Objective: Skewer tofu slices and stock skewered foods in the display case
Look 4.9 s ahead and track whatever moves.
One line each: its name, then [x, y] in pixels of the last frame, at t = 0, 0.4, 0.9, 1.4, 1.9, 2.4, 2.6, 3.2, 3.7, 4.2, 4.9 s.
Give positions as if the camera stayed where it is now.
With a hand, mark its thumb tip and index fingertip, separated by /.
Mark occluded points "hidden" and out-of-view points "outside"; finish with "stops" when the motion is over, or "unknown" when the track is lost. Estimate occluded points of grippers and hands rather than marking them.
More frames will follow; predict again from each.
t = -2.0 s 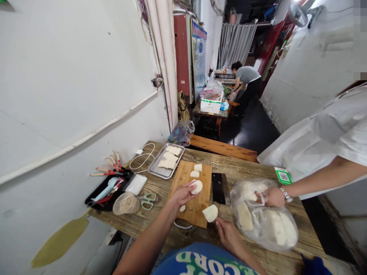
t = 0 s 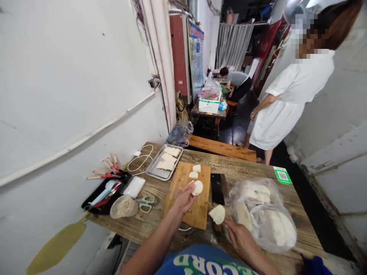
large white tofu slice: [217, 215] [219, 217] [216, 212] [209, 207] [204, 204] [217, 211] [212, 212] [203, 213] [207, 213] [207, 211] [204, 205]
rounded white tofu slice: [197, 187] [198, 190] [203, 194] [203, 197] [198, 194] [211, 200] [206, 202] [196, 205] [199, 204] [200, 202] [196, 197]
small white tofu slice: [178, 208] [178, 208] [178, 208] [178, 208] [178, 208] [178, 208] [176, 202] [180, 187] [182, 188] [186, 191] [187, 192]
bamboo skewer: [224, 222] [225, 223] [222, 219] [215, 214] [209, 210] [222, 218] [217, 219] [209, 219] [213, 219] [213, 218] [209, 211]
left hand: [195, 186]/[196, 183] [198, 188]/[198, 183] [201, 191]/[202, 188] [199, 193]/[202, 190] [199, 198]/[198, 193] [175, 201]/[171, 199] [185, 207]/[180, 205] [185, 194]/[181, 188] [186, 186]/[186, 185] [190, 189]/[191, 186] [183, 184]/[191, 187]
right hand: [226, 226]/[217, 223] [226, 228]/[219, 231] [224, 223]/[219, 228] [215, 214]/[212, 220] [208, 210]/[206, 217] [222, 218]/[219, 221] [218, 219]/[215, 223] [210, 220]/[207, 224] [213, 220]/[209, 221] [214, 217]/[209, 217] [210, 211]/[207, 214]

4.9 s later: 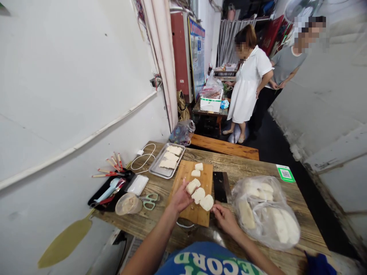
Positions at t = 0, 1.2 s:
large white tofu slice: [206, 202] [198, 199]
rounded white tofu slice: [198, 195] [190, 190]
small white tofu slice: [192, 187] [184, 183]
bamboo skewer: [212, 209] [203, 206]
left hand: [186, 182]/[194, 184] [202, 201]/[201, 197]
right hand: [213, 209]/[210, 212] [204, 207]/[201, 208]

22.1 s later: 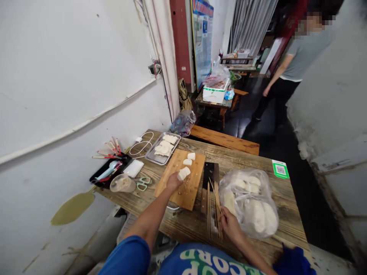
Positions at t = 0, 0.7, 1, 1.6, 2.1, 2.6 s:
white tofu slice: [182, 175] [167, 171] [166, 170] [171, 168] [173, 167] [174, 167]
bunch of bamboo skewers: [217, 205] [208, 196] stops
bamboo skewer: hidden [174, 190] [174, 189] [180, 188] stops
left hand: [185, 182]/[182, 175] [165, 168]/[168, 166] [165, 166]/[166, 165] [171, 164]/[173, 162] [172, 164]/[175, 162] [173, 164]/[176, 162]
right hand: [222, 216]/[218, 210] [179, 203]/[177, 196] [178, 203]/[177, 195] [184, 202]/[182, 193] [186, 203]/[184, 194] [187, 203]/[184, 194]

